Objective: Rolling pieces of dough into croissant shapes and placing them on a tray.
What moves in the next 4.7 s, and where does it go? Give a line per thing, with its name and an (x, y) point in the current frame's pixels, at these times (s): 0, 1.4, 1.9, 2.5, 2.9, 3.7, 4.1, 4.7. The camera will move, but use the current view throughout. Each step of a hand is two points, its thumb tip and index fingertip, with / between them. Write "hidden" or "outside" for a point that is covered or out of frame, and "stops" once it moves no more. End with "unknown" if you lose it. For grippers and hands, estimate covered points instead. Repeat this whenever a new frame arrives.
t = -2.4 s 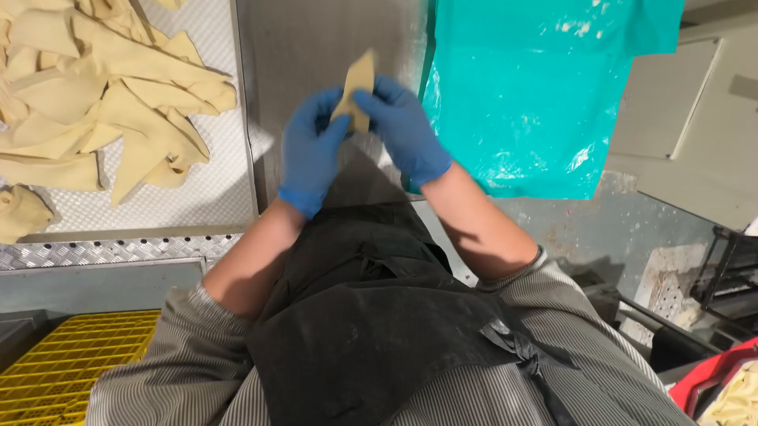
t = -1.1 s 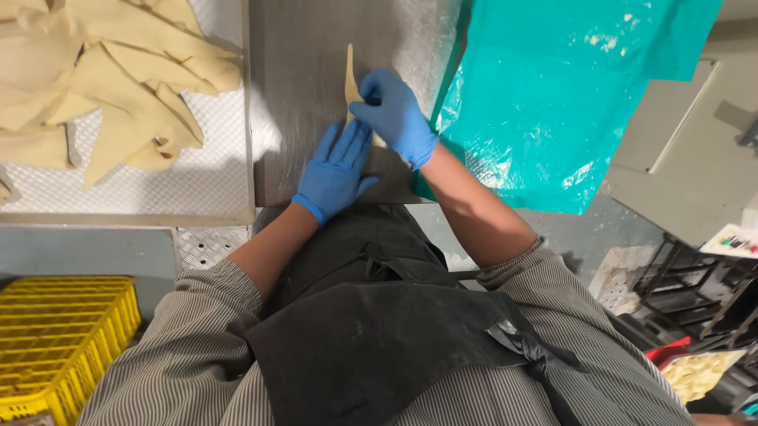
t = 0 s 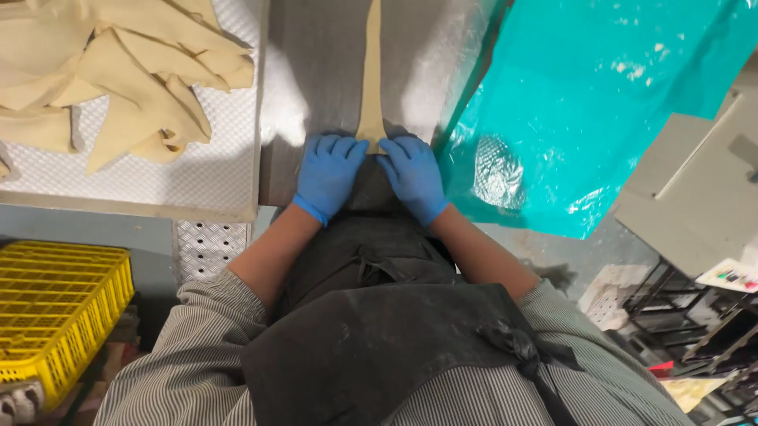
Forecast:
dough triangle rolled into a croissant: (371, 112) (368, 104) (364, 96) (413, 220) (430, 261) (528, 284) (583, 278) (553, 263)
left hand: (355, 159)/(365, 141) (360, 150)/(359, 110) (312, 187)/(295, 148) (360, 245)/(372, 222) (377, 285)/(389, 257) (478, 297)/(485, 278) (527, 291)/(534, 272) (527, 281)/(535, 263)
right hand: (381, 160)/(383, 143) (369, 151)/(377, 113) (363, 120)/(359, 94) (439, 221)/(423, 192) (457, 280)/(442, 236) (556, 316)/(529, 274) (615, 305)/(584, 254) (589, 288)/(558, 242)

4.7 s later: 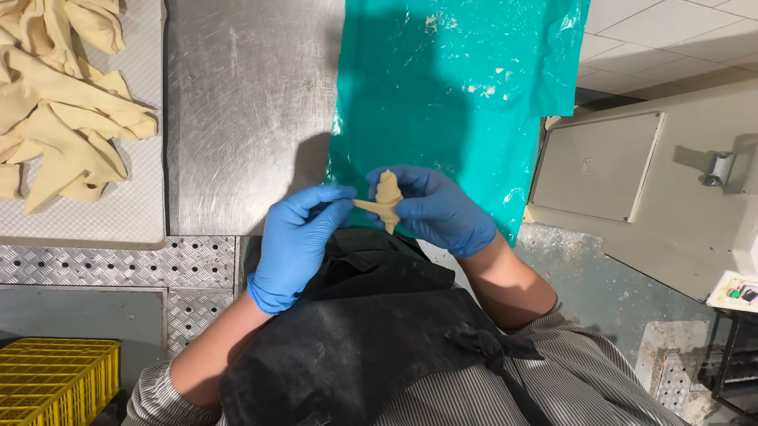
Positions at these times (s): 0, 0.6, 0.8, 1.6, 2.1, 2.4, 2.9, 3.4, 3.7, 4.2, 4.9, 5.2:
dough triangle rolled into a croissant: (387, 201) (376, 177) (383, 164) outside outside outside outside hidden hidden hidden hidden hidden
dough triangle rolled into a croissant: hidden hidden hidden hidden hidden hidden hidden hidden outside (254, 53) (231, 56) (285, 62)
dough triangle rolled into a croissant: hidden hidden hidden hidden hidden hidden hidden hidden hidden (295, 102) outside outside
left hand: (348, 209)/(355, 194) (357, 178)/(357, 142) (372, 165)/(376, 144) (351, 112)/(329, 74) (351, 112)/(325, 75) (347, 104)/(323, 71) (243, 111)/(232, 87) (165, 33)/(168, 36) (156, 44)/(156, 22) (245, 59)/(247, 42) (233, 86)/(218, 40) (282, 90)/(278, 62)
right hand: (401, 207)/(376, 175) (394, 178)/(372, 156) (402, 159)/(380, 145) outside outside (434, 20)/outside (345, 104)/(348, 74) (338, 145)/(348, 123) (338, 149)/(345, 131) (310, 124)/(300, 114) (298, 43)/(294, 48) (300, 68)/(295, 66)

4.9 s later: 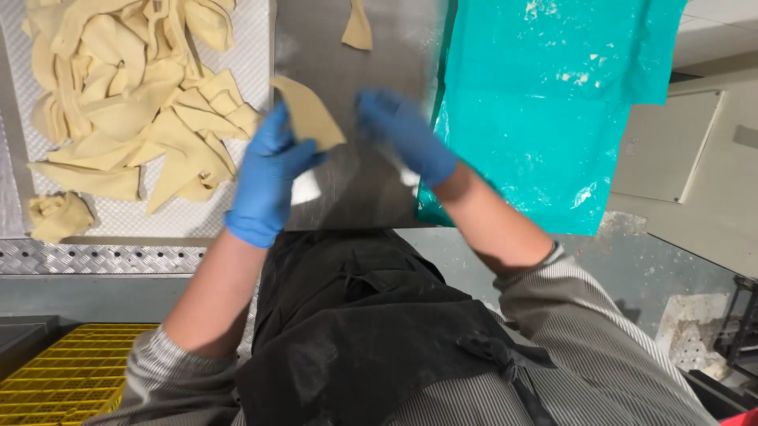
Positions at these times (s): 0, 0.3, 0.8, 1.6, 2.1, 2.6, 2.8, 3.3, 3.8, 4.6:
dough triangle rolled into a croissant: (308, 115) (352, 109) (354, 164) (345, 153) (352, 134) (351, 138) (349, 143) (348, 152) (350, 145) (352, 129)
left hand: (310, 147)/(294, 97) (345, 136)/(341, 105) (345, 204)/(343, 190) (372, 233)/(369, 187) (372, 232)/(373, 188) (370, 228)/(372, 189) (351, 204)/(348, 180) (339, 193)/(341, 184) (352, 204)/(351, 173) (350, 184)/(350, 152)
right hand: (371, 96)/(362, 95) (370, 118)/(362, 113) (364, 205)/(364, 190) (344, 162)/(355, 152) (348, 91)/(346, 68) unknown

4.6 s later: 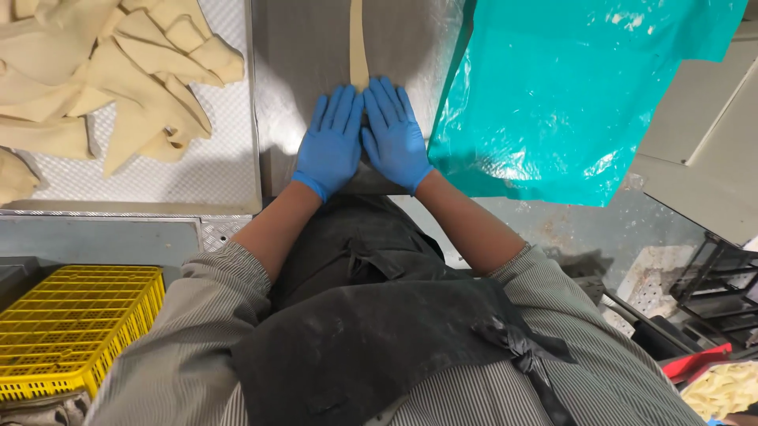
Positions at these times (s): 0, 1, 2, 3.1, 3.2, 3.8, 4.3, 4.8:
dough triangle rolled into a croissant: (359, 71) (356, 94) (412, 174) (397, 162) (399, 162) (425, 77) outside outside
left hand: (355, 140)/(355, 100) (309, 169)/(276, 128) (331, 259)/(339, 232) (378, 228)/(378, 213) (385, 224)/(387, 211) (348, 171)/(345, 143) (296, 162)/(298, 143) (262, 139)/(244, 116)
right hand: (365, 134)/(369, 95) (340, 118)/(332, 94) (433, 241)/(406, 198) (449, 227)/(424, 187) (451, 219)/(427, 181) (556, 82)/(528, 48) outside outside

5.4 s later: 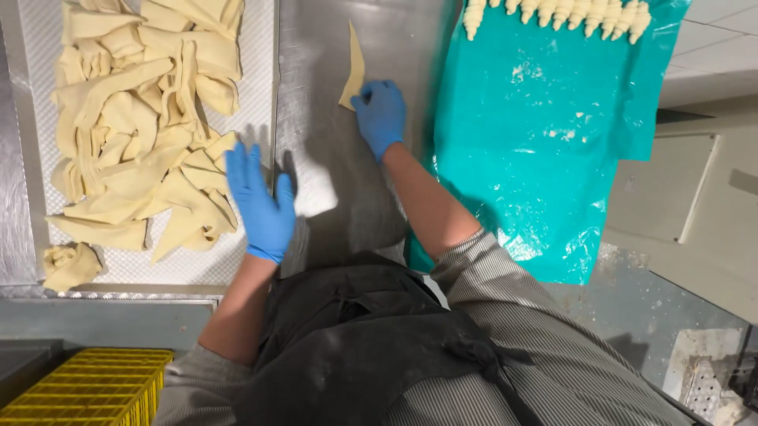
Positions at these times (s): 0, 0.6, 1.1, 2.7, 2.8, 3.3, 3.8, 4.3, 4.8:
dough triangle rolled into a croissant: (354, 78) (358, 195) (358, 201) (356, 194) (353, 198) (351, 202) (352, 202) (352, 188) (353, 188)
left hand: (283, 176)/(252, 145) (349, 205)/(352, 200) (345, 248)/(348, 219) (348, 243)/(344, 211) (339, 234)/(337, 215) (331, 232)/(335, 223) (334, 225)/(337, 219) (343, 236)/(345, 206) (341, 233)/(348, 205)
right hand: (357, 96)/(368, 93) (354, 200)/(351, 197) (356, 234)/(351, 213) (365, 144)/(368, 136) (359, 191)/(359, 180) (358, 229)/(351, 220) (356, 227)/(352, 219) (350, 241)/(355, 210) (353, 229)/(356, 199)

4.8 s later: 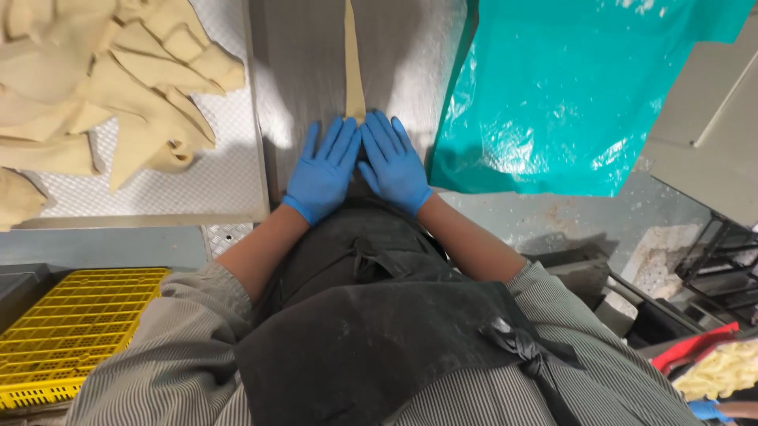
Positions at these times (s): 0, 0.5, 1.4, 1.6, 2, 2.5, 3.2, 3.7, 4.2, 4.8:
dough triangle rolled into a croissant: (355, 97) (353, 72) (470, 233) (476, 248) (479, 255) (489, 257) (486, 231) (457, 219) outside outside
left hand: (348, 162)/(356, 125) (318, 160)/(297, 118) (420, 238)/(427, 215) (418, 258)/(424, 235) (424, 275)/(432, 247) (411, 265)/(417, 238) (447, 249)/(450, 231) (434, 213)/(422, 188) (284, 202)/(282, 176) (223, 122)/(181, 71)
right hand: (362, 157)/(366, 118) (355, 124)/(344, 87) (490, 242)/(472, 213) (495, 263)/(471, 225) (501, 266)/(475, 220) (503, 264)/(475, 219) (500, 243)/(476, 197) (484, 221)/(460, 183) outside outside

